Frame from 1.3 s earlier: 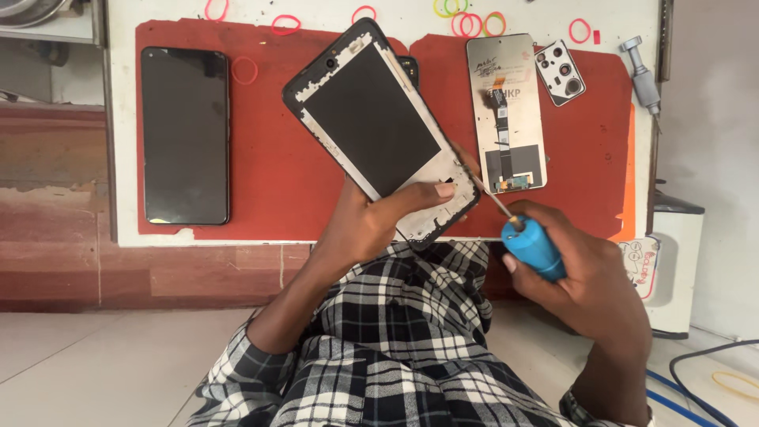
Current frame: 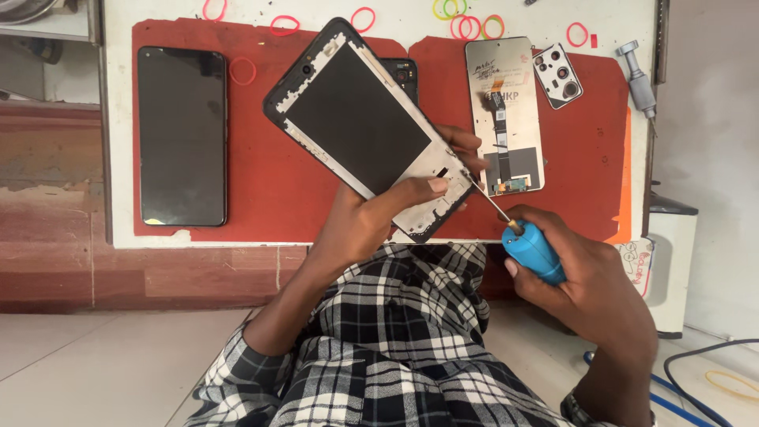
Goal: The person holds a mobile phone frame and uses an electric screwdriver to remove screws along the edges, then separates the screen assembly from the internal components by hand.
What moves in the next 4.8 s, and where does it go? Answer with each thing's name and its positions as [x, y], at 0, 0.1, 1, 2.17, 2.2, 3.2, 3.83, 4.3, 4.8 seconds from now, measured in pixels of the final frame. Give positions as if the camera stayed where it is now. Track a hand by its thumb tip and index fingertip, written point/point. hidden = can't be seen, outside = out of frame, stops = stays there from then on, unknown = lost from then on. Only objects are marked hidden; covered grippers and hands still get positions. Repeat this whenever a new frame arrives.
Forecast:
blue electric screwdriver: [530, 249] [534, 249] [562, 239] [507, 245] [505, 245] [521, 247] [531, 240] [513, 232] [514, 229]
left hand: [435, 186]/[461, 145] [437, 186]/[463, 149] [424, 197]/[448, 174] [438, 193]/[451, 174] [438, 193]/[453, 171] [435, 187]/[456, 147] [436, 192]/[451, 172] [441, 195]/[447, 176] [438, 199]/[441, 182]
right hand: [507, 266]/[519, 214] [513, 267]/[524, 214] [533, 252]/[553, 201] [484, 256]/[494, 207] [483, 257]/[493, 208] [497, 262]/[509, 216] [508, 254]/[519, 199] [488, 248]/[500, 197] [490, 244]/[502, 192]

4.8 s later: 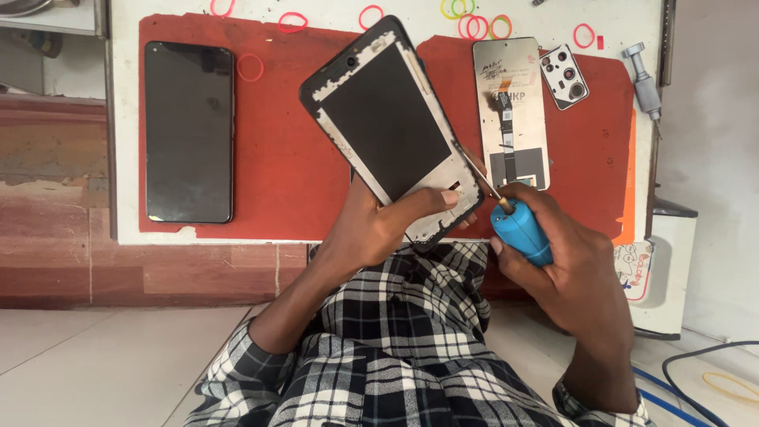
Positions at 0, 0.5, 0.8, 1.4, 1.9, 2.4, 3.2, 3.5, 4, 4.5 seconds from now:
black and silver phone frame: [391, 130] [389, 131] [384, 136] [390, 137] [403, 144] [407, 145] [403, 143] [402, 144] [395, 141] [408, 143]
blue electric screwdriver: [519, 230] [528, 239] [590, 210] [530, 246] [552, 232] [527, 243] [511, 239] [518, 244] [529, 250] [509, 246]
left hand: [445, 199]/[448, 182] [445, 198]/[452, 179] [440, 209]/[462, 184] [439, 183]/[448, 122] [442, 202]/[453, 161] [442, 201]/[446, 168] [445, 197]/[452, 156] [442, 200]/[454, 157] [439, 195]/[459, 142] [438, 212]/[476, 141]
right hand: [496, 245]/[508, 193] [502, 253]/[516, 201] [554, 209]/[588, 162] [507, 265]/[517, 211] [523, 243]/[543, 191] [503, 259]/[515, 204] [483, 253]/[497, 204] [494, 257]/[504, 207] [501, 263]/[515, 212] [484, 260]/[494, 211]

